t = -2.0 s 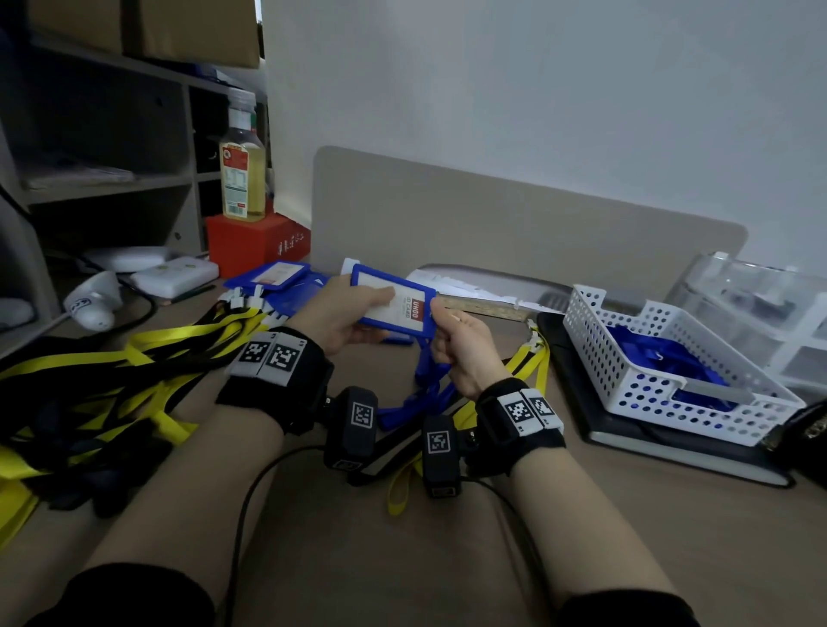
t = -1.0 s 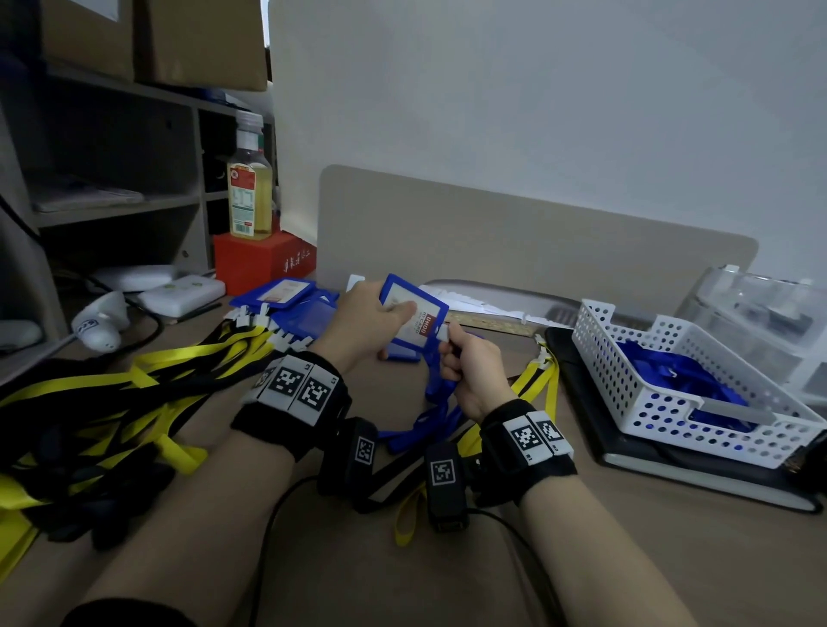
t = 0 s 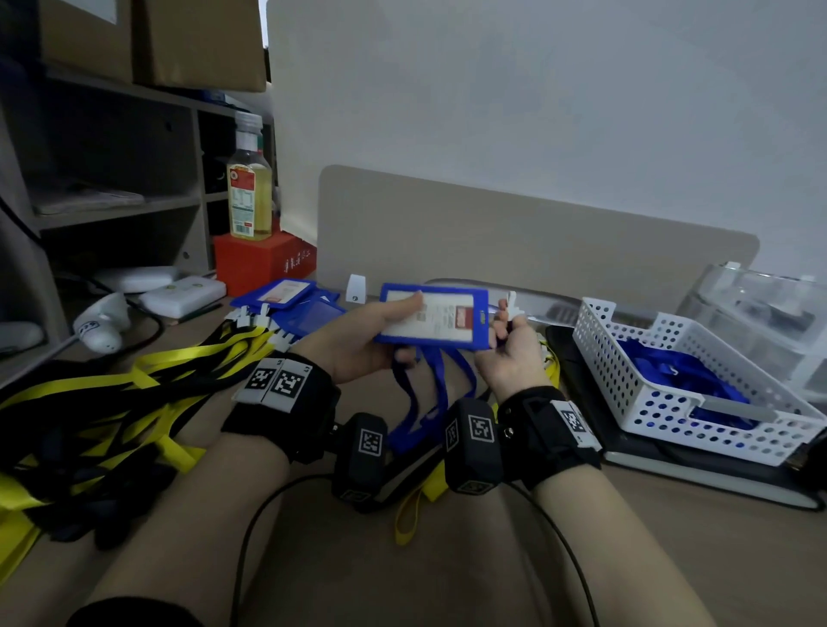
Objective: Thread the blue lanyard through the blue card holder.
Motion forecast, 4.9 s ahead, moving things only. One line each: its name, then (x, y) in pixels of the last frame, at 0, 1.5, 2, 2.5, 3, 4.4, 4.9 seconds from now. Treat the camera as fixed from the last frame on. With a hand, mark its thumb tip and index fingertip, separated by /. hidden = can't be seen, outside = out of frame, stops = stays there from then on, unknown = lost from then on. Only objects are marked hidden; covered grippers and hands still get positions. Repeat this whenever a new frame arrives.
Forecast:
blue card holder: (434, 317) (444, 282) (495, 297) (480, 301) (470, 302) (452, 321) (449, 320)
blue lanyard: (463, 372) (540, 324) (644, 356) hidden hidden hidden hidden
yellow lanyard: (433, 483) (433, 483) (433, 483) (433, 483) (497, 425) (461, 392) (464, 396)
left hand: (425, 298)/(439, 320) (438, 271)/(446, 282) (487, 291)/(492, 297) (477, 295)/(482, 303) (469, 299)/(472, 302) (432, 316)/(443, 333) (427, 320)/(438, 330)
right hand: (502, 310)/(497, 304) (531, 300)/(533, 310) (656, 325)/(659, 330) (540, 304)/(533, 314) (513, 358)/(520, 356) (462, 342)/(454, 333) (457, 334)/(447, 330)

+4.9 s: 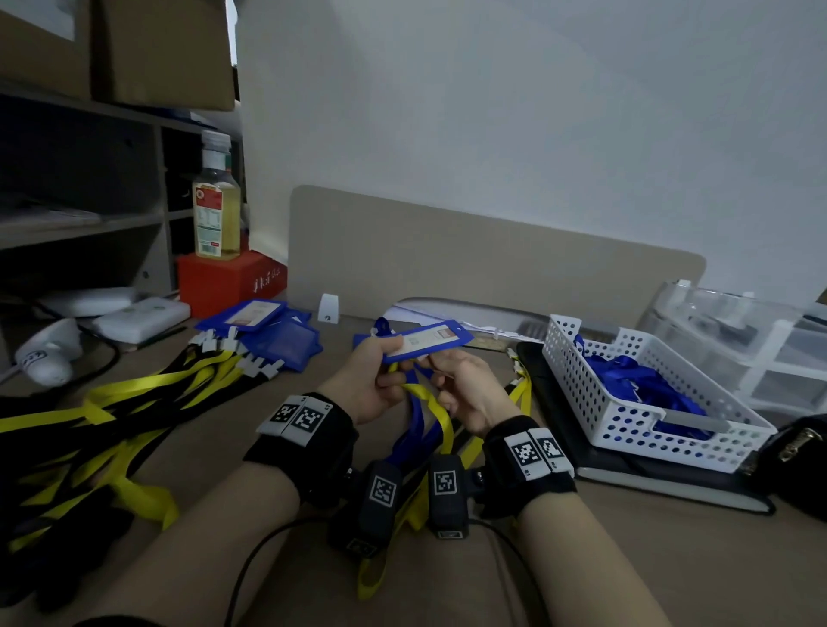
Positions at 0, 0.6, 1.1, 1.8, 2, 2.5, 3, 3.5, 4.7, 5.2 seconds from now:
blue card holder: (424, 341) (416, 335) (437, 340) (429, 340) (425, 334) (424, 337) (428, 342) (422, 335) (417, 340) (406, 333)
left hand: (401, 342)/(413, 351) (390, 341)/(397, 346) (411, 334)/(432, 347) (406, 335)/(414, 341) (400, 333)/(413, 339) (398, 335)/(413, 342) (403, 340)/(416, 348) (397, 336)/(412, 342) (387, 340)/(403, 348) (383, 328)/(394, 336)
right hand: (432, 355)/(421, 352) (425, 354)/(419, 361) (452, 353)/(444, 360) (443, 347)/(436, 353) (438, 346)/(427, 344) (437, 350)/(437, 353) (445, 351)/(441, 360) (444, 338)/(424, 347) (430, 356)/(432, 358) (460, 355)/(464, 355)

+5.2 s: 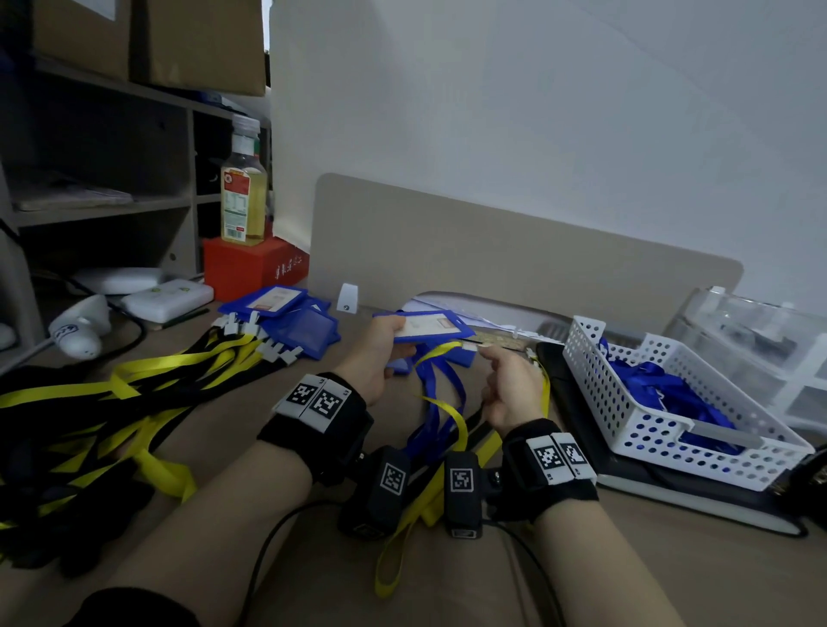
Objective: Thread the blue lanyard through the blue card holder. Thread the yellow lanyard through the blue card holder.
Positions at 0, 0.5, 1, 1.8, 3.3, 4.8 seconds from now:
blue card holder: (426, 326) (431, 336) (425, 330) (431, 331) (455, 323) (286, 316)
yellow lanyard: (456, 420) (465, 421) (464, 426) (465, 426) (419, 423) (128, 387)
left hand: (403, 320)/(414, 329) (409, 322)/(410, 325) (411, 317)/(411, 324) (416, 307)/(412, 319) (428, 300)/(428, 324) outside/(34, 387)
right hand: (480, 351)/(484, 351) (478, 342)/(474, 339) (467, 335)/(465, 331) (460, 329)/(449, 341) (437, 332)/(437, 336) (286, 337)/(289, 335)

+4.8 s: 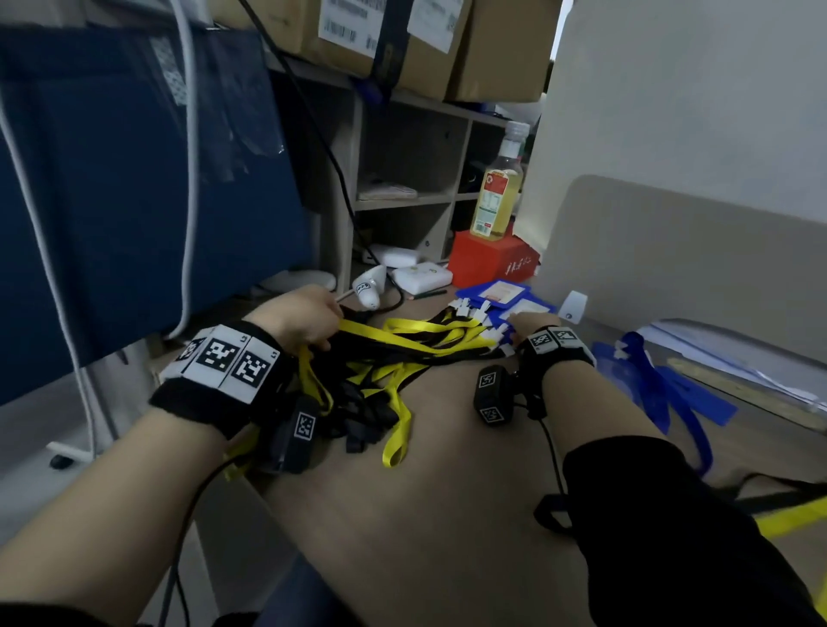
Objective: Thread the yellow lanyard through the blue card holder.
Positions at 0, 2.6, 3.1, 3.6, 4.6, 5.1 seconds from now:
blue card holder: (523, 309) hidden hidden (539, 343) stops
blue card holder: (694, 397) (717, 380) (696, 378) (708, 400) (696, 375) (646, 320)
blue lanyard: hidden (691, 422) (693, 463) (684, 444) (688, 450) (667, 404)
left hand: (328, 321)/(348, 319) (630, 382)/(622, 357) (652, 320)/(646, 341) (652, 330)/(636, 350) (695, 360)/(689, 398) (646, 301)/(653, 329)
right hand: (509, 329)/(511, 328) (705, 373)/(713, 376) (690, 369)/(697, 366) (709, 379)/(704, 376) (713, 391)/(708, 370) (734, 363)/(642, 395)

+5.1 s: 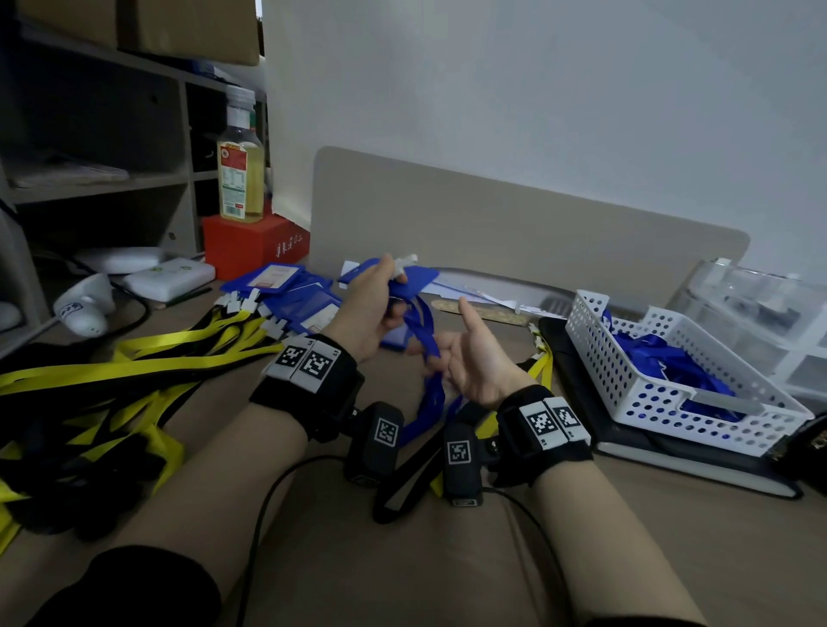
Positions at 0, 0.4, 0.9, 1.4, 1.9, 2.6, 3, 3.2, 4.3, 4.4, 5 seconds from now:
blue card holder: (395, 277) (396, 298) (407, 297) (397, 298) (479, 315) (486, 317) (460, 324) (455, 324) (440, 322) stops
blue lanyard: (428, 343) (479, 323) (474, 360) (483, 335) (637, 322) hidden hidden hidden hidden hidden hidden
black lanyard: (413, 476) (413, 476) (413, 476) (413, 476) (413, 476) (413, 476) (413, 476) (413, 476) (413, 476) (413, 476) (432, 463)
left hand: (394, 260)/(403, 283) (385, 273)/(395, 294) (404, 276)/(415, 300) (396, 274)/(418, 293) (484, 305)/(492, 307) (496, 321)/(464, 276) (469, 330)/(435, 273) (463, 328)/(430, 275) (438, 323)/(410, 282) (433, 318)/(402, 276) (434, 321)/(445, 305)
right hand: (463, 295)/(411, 341) (500, 288)/(486, 281) (479, 305)/(459, 317) (472, 305)/(466, 324) (633, 275)/(613, 284) (564, 308)/(556, 314) (516, 351)/(522, 350) (505, 354)/(511, 349) (487, 348)/(477, 354) (483, 351)/(483, 360) (473, 348)/(479, 358)

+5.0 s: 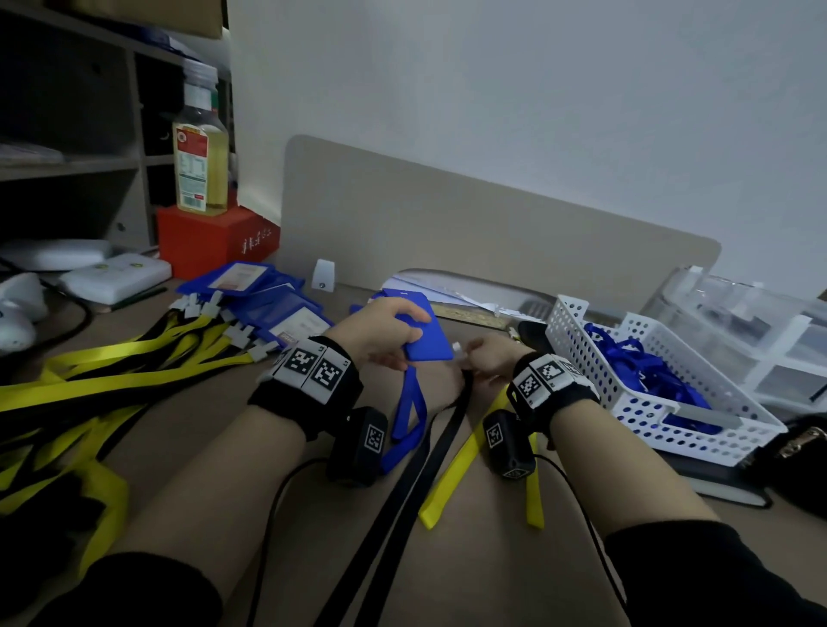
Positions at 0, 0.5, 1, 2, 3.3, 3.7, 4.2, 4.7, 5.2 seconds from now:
blue card holder: (420, 326) (419, 293) (430, 295) (423, 305) (427, 318) (429, 316) (421, 317) (408, 318) (407, 315)
black lanyard: (413, 485) (416, 497) (411, 509) (415, 508) (415, 516) (416, 514) (419, 506) (415, 501) (414, 500)
left hand: (416, 331)/(427, 313) (435, 298)/(440, 313) (445, 299)/(447, 320) (430, 310)/(425, 325) (432, 348)/(430, 353) (442, 352)/(431, 345) (415, 323)/(432, 279) (399, 288)/(414, 285) (396, 288)/(414, 289)
right hand: (456, 357)/(462, 368) (445, 310)/(438, 323) (452, 312)/(446, 326) (448, 313)/(444, 319) (434, 345)/(436, 354) (434, 355)/(440, 347) (463, 325)/(465, 329) (470, 313)/(469, 321) (461, 312)/(462, 319)

